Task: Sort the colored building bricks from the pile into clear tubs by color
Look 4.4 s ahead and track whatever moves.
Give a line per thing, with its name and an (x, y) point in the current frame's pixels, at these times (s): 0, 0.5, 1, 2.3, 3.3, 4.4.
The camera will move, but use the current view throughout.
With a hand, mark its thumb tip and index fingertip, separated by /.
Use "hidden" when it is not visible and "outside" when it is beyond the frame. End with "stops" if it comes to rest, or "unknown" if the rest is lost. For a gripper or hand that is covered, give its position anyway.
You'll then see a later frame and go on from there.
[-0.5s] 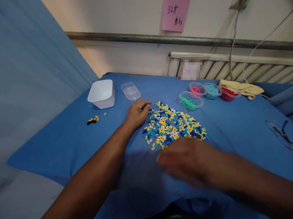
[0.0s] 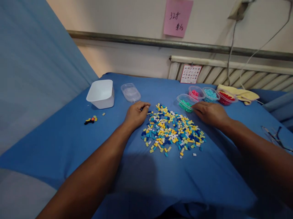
clear tub of green bricks: (187, 103) (179, 93) stops
empty clear plastic tub: (131, 92) (131, 92) (132, 95) (214, 135) (187, 118) (214, 130)
pile of yellow, blue and white bricks: (172, 130) (172, 130) (172, 130) (172, 130) (166, 128) (166, 128)
left hand: (148, 107)/(151, 106) (148, 108)/(152, 107) (130, 102)/(132, 94) (149, 105)/(152, 104) (150, 107)/(153, 107) (150, 107)/(154, 107)
right hand: (195, 110)/(191, 108) (182, 98)/(182, 95) (139, 96)/(138, 93) (223, 152)/(218, 154) (195, 134)/(192, 136) (227, 148)/(219, 146)

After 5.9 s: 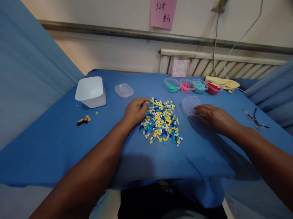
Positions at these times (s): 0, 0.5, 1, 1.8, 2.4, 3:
pile of yellow, blue and white bricks: (160, 121) (157, 118) (162, 115) (156, 115) (162, 117) (158, 116)
left hand: (148, 103)/(150, 102) (186, 150)/(188, 131) (165, 126)/(158, 109) (179, 116)/(169, 105) (165, 120)/(157, 109) (184, 127)/(174, 113)
right hand: (197, 116)/(195, 117) (188, 118)/(183, 117) (181, 132)/(178, 133) (182, 135)/(183, 138) (188, 111)/(187, 105) (189, 109)/(188, 103)

